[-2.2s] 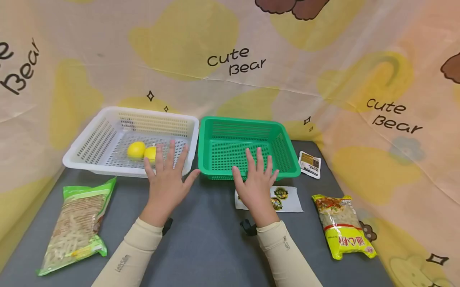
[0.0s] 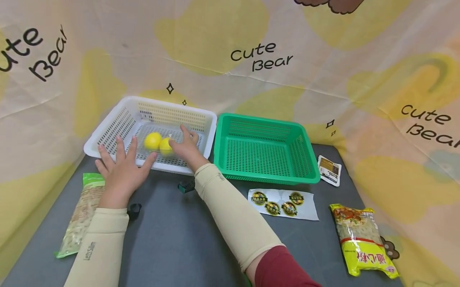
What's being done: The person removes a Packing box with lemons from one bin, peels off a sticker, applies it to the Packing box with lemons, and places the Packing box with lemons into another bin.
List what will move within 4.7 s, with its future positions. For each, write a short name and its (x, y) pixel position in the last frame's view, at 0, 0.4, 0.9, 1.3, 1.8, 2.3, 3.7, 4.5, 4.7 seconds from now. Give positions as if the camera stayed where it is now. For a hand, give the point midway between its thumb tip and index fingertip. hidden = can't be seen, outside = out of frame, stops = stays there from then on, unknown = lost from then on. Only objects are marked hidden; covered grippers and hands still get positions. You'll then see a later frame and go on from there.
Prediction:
clear plastic box with two lemons: (162, 143) (167, 137) (178, 127) (215, 155) (227, 195) (216, 204) (208, 202) stops
left hand: (140, 146) (139, 145) (140, 144) (140, 144) (141, 144) (140, 144) (139, 144) (278, 223) (272, 220)
right hand: (172, 131) (177, 130) (194, 123) (235, 151) (248, 194) (234, 201) (227, 198) (279, 204) (278, 206)

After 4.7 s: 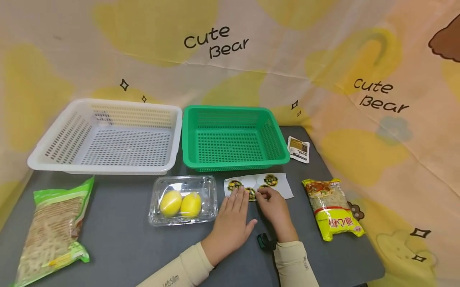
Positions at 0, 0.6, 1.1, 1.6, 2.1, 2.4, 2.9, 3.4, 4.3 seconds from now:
round black and gold sticker: (250, 194) (250, 194) (250, 194) (250, 194) (250, 194) (250, 194) (248, 193) (255, 188) (252, 178)
left hand: (250, 207) (242, 208) (242, 209) (243, 209) (243, 208) (243, 208) (242, 208) (243, 208) (240, 194)
right hand: (255, 193) (254, 195) (255, 197) (255, 198) (254, 196) (251, 193) (252, 194) (260, 191) (255, 182)

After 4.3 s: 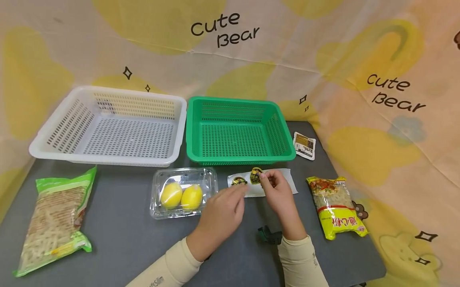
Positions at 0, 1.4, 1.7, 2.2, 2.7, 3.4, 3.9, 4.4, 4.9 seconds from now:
round black and gold sticker: (257, 175) (189, 188) stops
left hand: (244, 191) (181, 188) (181, 187) (172, 184) (166, 179) (164, 178) (160, 176) stops
right hand: (260, 179) (191, 187) (192, 187) (191, 186) (188, 189) (188, 189) (192, 188) (204, 185) (216, 184)

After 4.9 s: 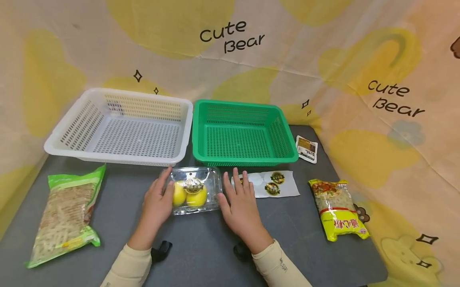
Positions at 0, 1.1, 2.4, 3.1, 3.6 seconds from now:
clear plastic box with two lemons: (191, 191) (192, 190) (191, 191) (225, 142) (245, 125)
round black and gold sticker: (193, 186) (193, 186) (193, 188) (226, 139) (246, 121)
left hand: (167, 174) (168, 174) (166, 177) (201, 122) (226, 106)
right hand: (220, 183) (283, 135) (282, 131) (282, 131) unknown

